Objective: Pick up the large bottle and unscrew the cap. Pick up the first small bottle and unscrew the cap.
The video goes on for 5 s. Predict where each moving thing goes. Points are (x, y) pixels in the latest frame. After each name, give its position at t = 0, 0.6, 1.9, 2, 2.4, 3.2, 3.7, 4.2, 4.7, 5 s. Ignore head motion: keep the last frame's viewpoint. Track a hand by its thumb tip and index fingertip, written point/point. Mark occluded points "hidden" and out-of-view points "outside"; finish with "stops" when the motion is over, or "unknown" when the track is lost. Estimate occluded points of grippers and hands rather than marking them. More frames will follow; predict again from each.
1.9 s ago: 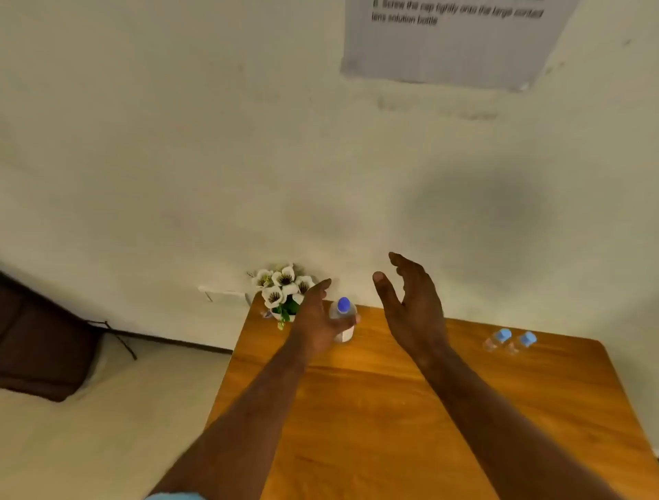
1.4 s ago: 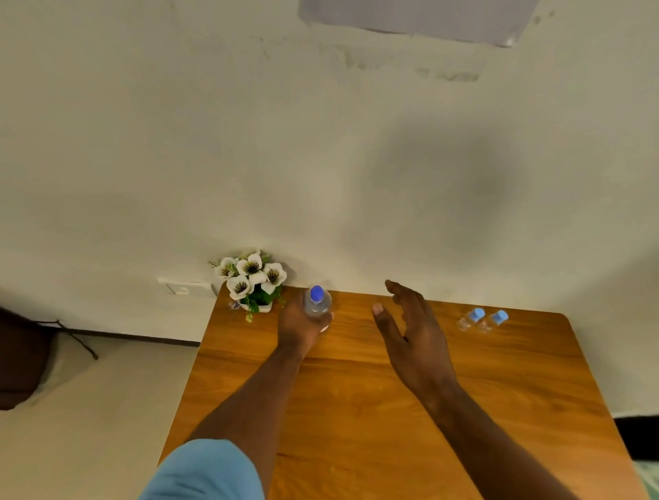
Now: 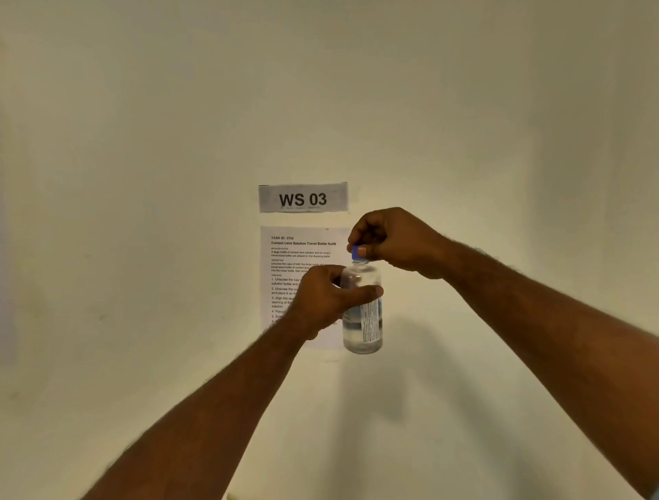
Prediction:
large clear solution bottle: (361, 308) (354, 315) (278, 423) (270, 454) outside outside outside stops
dark blue bottle cap: (358, 253) (353, 259) (323, 371) (314, 405) outside outside stops
left hand: (379, 289)/(365, 284) (371, 295)/(356, 290) (293, 416)/(281, 399) (285, 447)/(273, 428) outside outside outside outside outside outside
right hand: (360, 255)/(355, 245) (353, 261)/(346, 246) (319, 383)/(326, 367) (310, 415)/(314, 395) outside outside outside outside outside outside

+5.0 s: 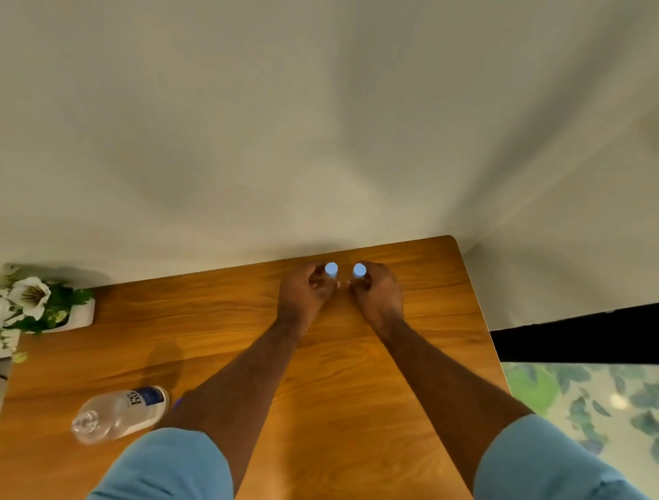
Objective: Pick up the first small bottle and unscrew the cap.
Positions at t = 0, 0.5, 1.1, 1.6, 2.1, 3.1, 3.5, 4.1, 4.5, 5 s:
small clear travel bottle: (329, 280) (276, 385) (258, 426) (211, 394) hidden hidden hidden hidden hidden hidden
small light blue cap: (331, 268) (275, 379) (255, 420) (205, 382) hidden hidden hidden hidden hidden hidden
small clear travel bottle: (358, 280) (316, 386) (299, 422) stops
small light blue cap: (359, 270) (316, 377) (301, 411) (295, 426) stops
left hand: (340, 281)/(325, 266) (286, 395)/(273, 371) (264, 432)/(251, 405) (219, 413)/(207, 383) unknown
right hand: (354, 280)/(357, 267) (313, 391)/(317, 364) (292, 432)/(302, 398) (209, 465)/(275, 342) unknown

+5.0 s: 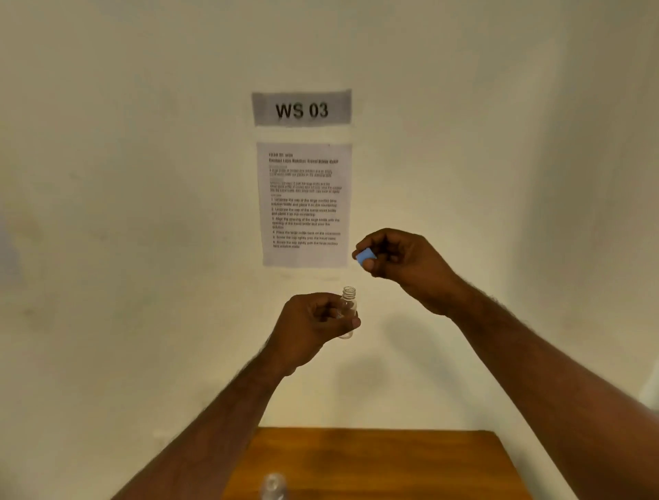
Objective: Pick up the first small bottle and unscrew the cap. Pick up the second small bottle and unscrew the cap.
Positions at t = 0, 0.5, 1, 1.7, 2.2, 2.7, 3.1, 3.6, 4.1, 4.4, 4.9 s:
small clear travel bottle: (347, 314) (320, 455) outside outside stops
small light blue cap: (366, 257) (348, 433) outside outside outside outside outside hidden hidden hidden hidden
small clear travel bottle: outside outside outside outside outside outside (384, 450) (369, 293) (366, 225) (372, 217) (379, 207)
small light blue cap: outside outside outside outside outside outside (386, 433) (369, 271) (366, 193) (372, 182) (381, 175)
left hand: (358, 321)/(353, 308) (329, 471)/(322, 444) outside outside outside/(359, 498) outside (394, 452)/(384, 439) (373, 294)/(371, 290) (373, 223)/(364, 231) (379, 213)/(373, 223) (388, 204)/(389, 205)
right hand: (366, 266)/(361, 251) (347, 444)/(349, 420) outside outside outside/(393, 497) outside (427, 462)/(423, 442) (376, 264)/(382, 253) (357, 200)/(368, 192) (369, 187)/(378, 183) (383, 169)/(380, 158)

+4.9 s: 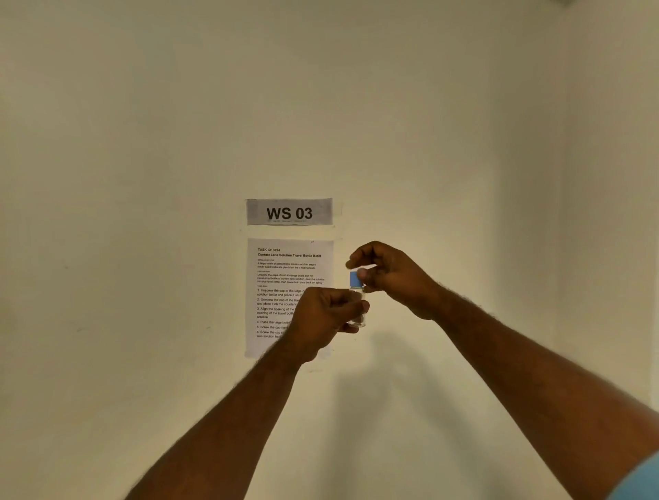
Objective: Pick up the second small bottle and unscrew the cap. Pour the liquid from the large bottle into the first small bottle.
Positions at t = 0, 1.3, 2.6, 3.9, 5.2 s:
small clear travel bottle: (356, 307) (348, 315) outside outside outside
small light blue cap: (356, 279) (346, 286) outside outside outside
left hand: (364, 305)/(365, 305) (354, 312)/(355, 308) outside outside outside
right hand: (358, 274)/(355, 265) (343, 282)/(349, 253) outside outside outside

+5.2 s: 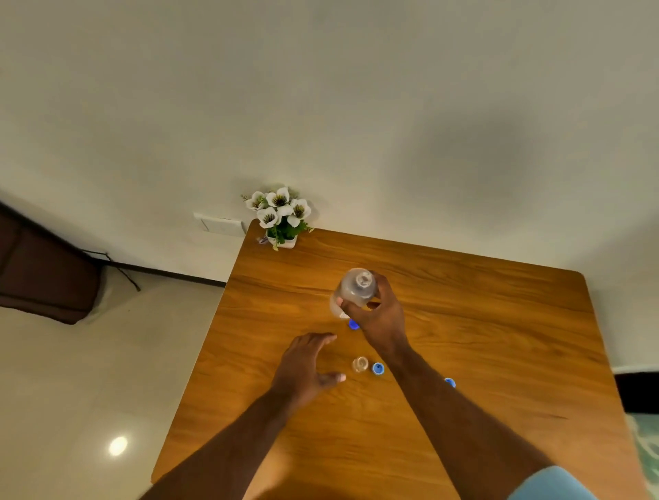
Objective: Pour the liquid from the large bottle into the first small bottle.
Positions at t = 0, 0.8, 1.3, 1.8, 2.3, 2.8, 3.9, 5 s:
large clear solution bottle: (353, 293) (449, 330) (522, 299) hidden hidden hidden hidden hidden
small clear travel bottle: (360, 364) (359, 363) (422, 266) outside hidden hidden hidden hidden
left hand: (346, 375)/(336, 331) (365, 373)/(358, 353) (426, 285)/(423, 271) outside unknown
right hand: (339, 301)/(362, 273) (426, 338)/(460, 305) (480, 295)/(527, 253) unknown

